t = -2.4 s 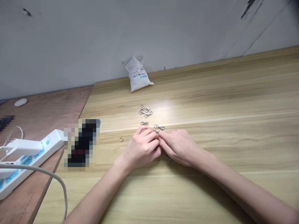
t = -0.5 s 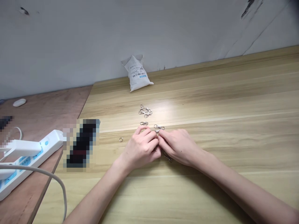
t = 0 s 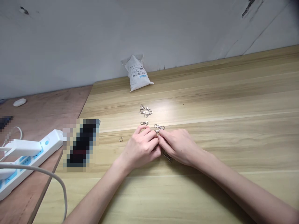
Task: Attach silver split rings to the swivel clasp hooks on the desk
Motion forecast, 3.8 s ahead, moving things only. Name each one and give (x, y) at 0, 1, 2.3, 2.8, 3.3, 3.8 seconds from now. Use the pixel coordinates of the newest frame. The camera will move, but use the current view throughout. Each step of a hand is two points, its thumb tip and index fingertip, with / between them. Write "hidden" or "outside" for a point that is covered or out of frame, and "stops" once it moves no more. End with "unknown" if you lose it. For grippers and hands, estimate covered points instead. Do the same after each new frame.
left hand: (157, 142)/(156, 146) (157, 142)/(156, 147) (165, 158)/(155, 145) (163, 152)/(158, 141) (160, 142)/(161, 143) (157, 136)/(158, 139)
right hand: (161, 137)/(165, 144) (161, 138)/(164, 143) (161, 137)/(165, 143) (162, 132)/(166, 140) (167, 122)/(166, 130) (166, 124)/(165, 132)

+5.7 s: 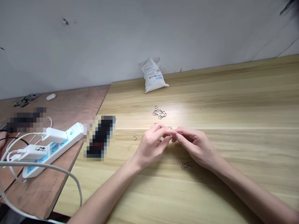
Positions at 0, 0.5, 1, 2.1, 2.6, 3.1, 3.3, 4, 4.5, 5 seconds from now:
silver swivel clasp hook: hidden (171, 131) (171, 130) (185, 120) (183, 120) (184, 121) (184, 120) (183, 121) (176, 128) (174, 131)
silver split ring: hidden hidden hidden hidden (173, 161) (173, 161) (173, 161) (171, 148) (172, 131) (171, 132)
silver swivel clasp hook: (160, 141) (160, 141) (160, 141) (160, 141) (163, 132) (163, 117) (163, 117) (163, 117) hidden hidden
silver swivel clasp hook: (172, 133) (172, 133) (172, 133) (172, 133) (172, 133) (173, 126) hidden hidden hidden hidden
left hand: (171, 136)/(178, 134) (170, 131)/(171, 131) (143, 133)/(146, 128) (169, 180)/(174, 156) (165, 154)/(170, 143) (175, 145)/(177, 140) (173, 154)/(176, 148) (171, 147)/(167, 148) (169, 135)/(172, 134) (168, 134)/(170, 135)
right hand: (174, 134)/(170, 139) (175, 135)/(170, 132) (175, 135)/(171, 136) (191, 119)/(185, 117) (189, 120)/(183, 119) (189, 120)/(183, 119) (188, 120)/(182, 119) (186, 123)/(181, 121) (180, 129)/(177, 130) (177, 132)/(175, 134)

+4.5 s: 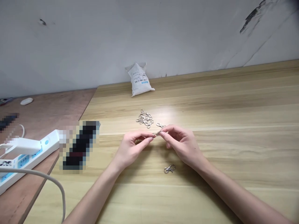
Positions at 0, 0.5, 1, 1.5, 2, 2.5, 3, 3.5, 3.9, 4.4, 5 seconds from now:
silver swivel clasp hook: (170, 169) (170, 169) (170, 169) (170, 169) (170, 169) (170, 169) (170, 169) (170, 169) (170, 169) (164, 167) (164, 163)
silver swivel clasp hook: (159, 133) (157, 135) (157, 135) (156, 136) (156, 136) (156, 138) (151, 141) (153, 142) (160, 126) stops
silver split ring: (155, 135) (153, 137) (154, 137) (154, 138) (155, 139) (155, 139) (153, 141) (151, 142) hidden hidden hidden
left hand: (152, 139)/(155, 138) (151, 139)/(153, 139) (152, 139)/(154, 140) (153, 140)/(154, 142) (153, 141)/(153, 143) (153, 140)/(154, 143) (154, 143)/(153, 138) (147, 138)/(150, 142) (138, 142)/(137, 141) (142, 141)/(140, 140) (144, 141)/(143, 141)
right hand: (161, 133)/(160, 135) (160, 136)/(158, 138) (160, 136)/(158, 138) (161, 137)/(156, 138) (162, 135)/(157, 136) (156, 142)/(152, 135) (158, 142)/(151, 143) (157, 141)/(160, 152) (164, 147)/(164, 142) (172, 164)/(169, 169) (168, 162)/(165, 166)

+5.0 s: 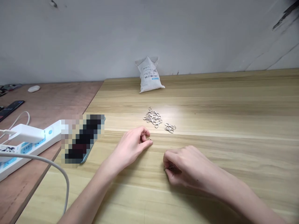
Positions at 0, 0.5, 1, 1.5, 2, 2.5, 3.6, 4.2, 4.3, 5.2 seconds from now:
silver split ring: (150, 141) (152, 142) (153, 144) (155, 147) (159, 144) (160, 143) (159, 138) stops
silver swivel clasp hook: (172, 167) (167, 162) (159, 155) (158, 148) (163, 143) (162, 142) (164, 136) stops
left hand: (151, 141)/(149, 140) (150, 144)/(146, 145) (149, 145)/(147, 146) (154, 143)/(157, 140) (157, 143)/(161, 145) (161, 143)/(162, 148) (159, 141)/(159, 143) stops
right hand: (176, 167)/(173, 170) (169, 159)/(166, 164) (161, 154)/(159, 157) (162, 151)/(158, 151) (164, 145)/(159, 143) (164, 147)/(162, 148) (168, 140)/(165, 130) (170, 138)/(167, 137) (169, 139)/(168, 138) (171, 138)/(172, 143)

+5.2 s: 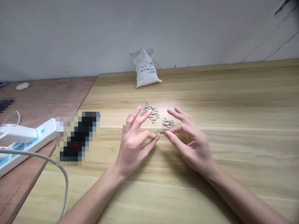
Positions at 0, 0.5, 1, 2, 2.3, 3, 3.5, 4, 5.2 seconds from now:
left hand: (156, 136)/(156, 140) (156, 136)/(155, 139) (154, 135)/(154, 139) (154, 134)/(154, 140) (154, 135)/(155, 142) (149, 131)/(151, 133) (152, 132)/(154, 134) (151, 133)/(152, 135) (152, 135)/(153, 137)

